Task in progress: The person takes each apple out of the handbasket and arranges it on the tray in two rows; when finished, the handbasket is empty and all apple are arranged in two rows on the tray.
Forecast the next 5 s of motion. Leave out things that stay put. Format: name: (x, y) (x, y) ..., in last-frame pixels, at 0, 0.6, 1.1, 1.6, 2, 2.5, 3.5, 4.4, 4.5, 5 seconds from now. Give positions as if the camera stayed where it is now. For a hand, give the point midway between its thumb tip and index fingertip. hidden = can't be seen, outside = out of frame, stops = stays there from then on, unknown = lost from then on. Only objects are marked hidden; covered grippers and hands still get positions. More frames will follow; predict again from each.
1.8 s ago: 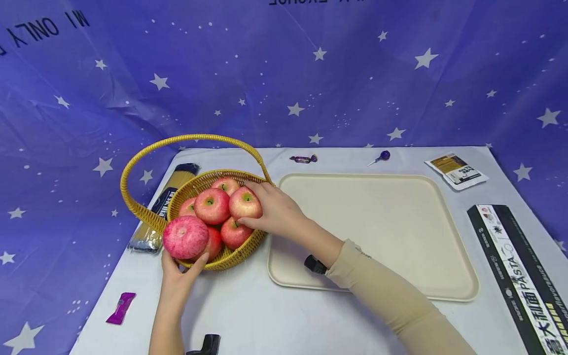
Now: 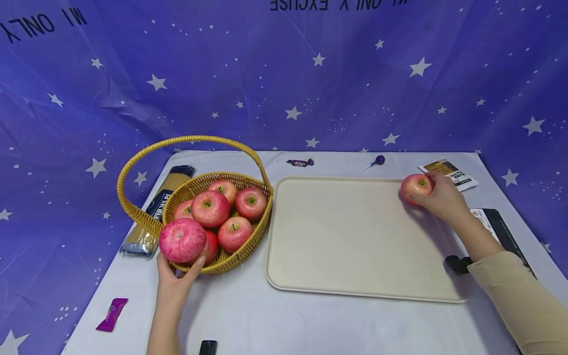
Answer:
red apple: (210, 209) (210, 209) (210, 209) (210, 209) (208, 208) (231, 201) (368, 183) (373, 184) stops
right hand: (420, 184) (409, 179) (316, 189) (219, 208) (202, 207) (225, 200) (367, 179) (372, 178) (370, 176) (305, 193)

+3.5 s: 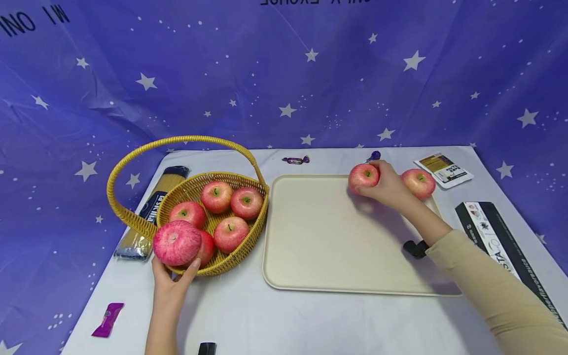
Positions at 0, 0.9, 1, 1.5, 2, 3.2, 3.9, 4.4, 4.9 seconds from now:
mottled pink apple: (177, 243) (177, 243) (177, 243) (177, 243) (177, 243) (216, 212) (326, 176) stops
right hand: (363, 176) (368, 174) (365, 172) (300, 191) (225, 224) (214, 212) (326, 174) (327, 173) (263, 208)

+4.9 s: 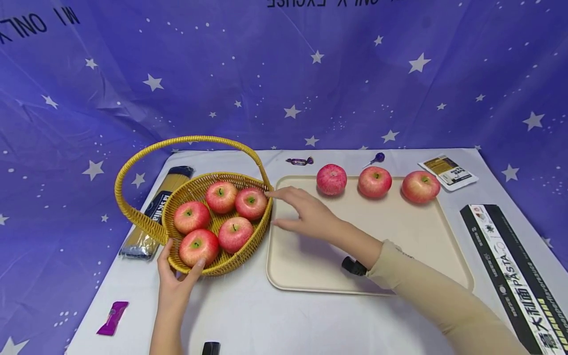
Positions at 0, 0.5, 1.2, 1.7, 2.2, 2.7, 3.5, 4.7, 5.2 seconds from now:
red apple: (235, 235) (232, 235) (228, 231) (282, 185) stops
red apple: (251, 203) (251, 203) (251, 203) (251, 203) (251, 203) (251, 203) (246, 203) (236, 210) (318, 202)
right hand: (268, 208) (225, 230) (221, 229) (273, 182) (282, 182) (281, 179) (238, 205) (229, 210) (310, 203)

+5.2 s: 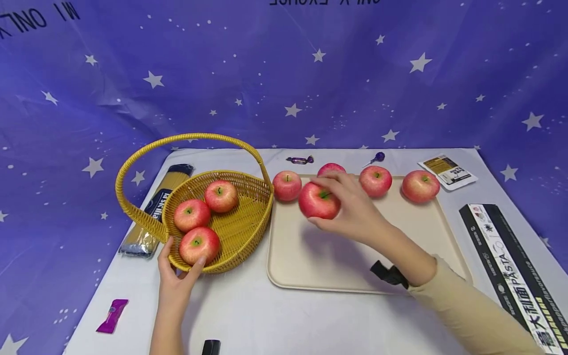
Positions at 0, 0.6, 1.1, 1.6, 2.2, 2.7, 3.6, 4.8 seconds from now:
red apple: (319, 200) (435, 225) (432, 227) (442, 232) stops
red apple: (200, 247) (200, 247) (200, 247) (200, 247) (200, 247) (196, 248) (268, 211) (386, 224)
right hand: (311, 202) (430, 224) (416, 218) (316, 213) (222, 230) (191, 248) (267, 211) (389, 223)

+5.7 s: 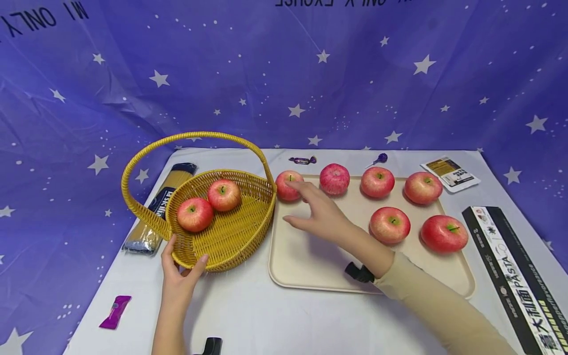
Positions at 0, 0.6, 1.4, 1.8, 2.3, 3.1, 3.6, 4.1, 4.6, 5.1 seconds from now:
red apple: (224, 195) (222, 194) (222, 194) (261, 203) (331, 221) (336, 221) (339, 216) stops
right hand: (285, 201) (220, 193) (220, 194) (260, 205) (329, 219) (332, 215) (268, 210) (200, 212) (190, 213) (201, 214)

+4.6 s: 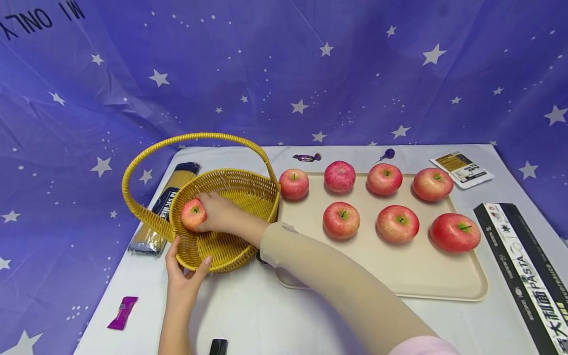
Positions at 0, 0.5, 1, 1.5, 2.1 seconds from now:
red apple: (195, 214) (206, 216) (266, 205) (292, 224) (291, 225)
right hand: (193, 214) (204, 215) (267, 206) (291, 223) (289, 224)

